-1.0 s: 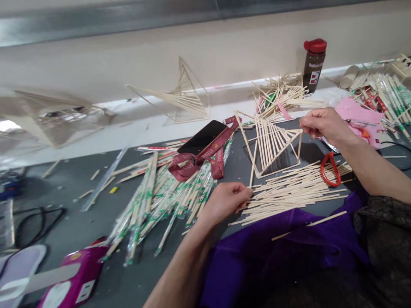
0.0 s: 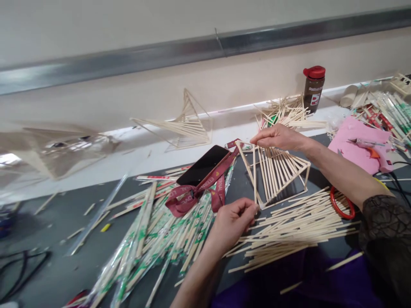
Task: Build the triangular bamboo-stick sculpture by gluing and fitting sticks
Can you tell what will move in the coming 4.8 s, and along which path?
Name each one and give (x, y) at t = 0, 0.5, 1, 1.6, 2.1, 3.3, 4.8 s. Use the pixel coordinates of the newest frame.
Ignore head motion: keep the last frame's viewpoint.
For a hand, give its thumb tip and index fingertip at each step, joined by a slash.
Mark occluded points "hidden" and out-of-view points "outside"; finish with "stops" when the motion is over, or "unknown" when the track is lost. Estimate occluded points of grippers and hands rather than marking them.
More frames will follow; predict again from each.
left hand: (258, 206)/(256, 216) (258, 204)/(256, 214) (259, 203)/(258, 213) (260, 202)/(259, 212) (261, 201)/(259, 212) (263, 202)/(263, 204) (264, 205)/(268, 204)
right hand: (257, 144)/(249, 145) (253, 143)/(250, 146) (254, 144)/(251, 148) (254, 145)/(252, 151) (253, 145)/(253, 151) (253, 143)/(256, 150) (253, 143)/(257, 148)

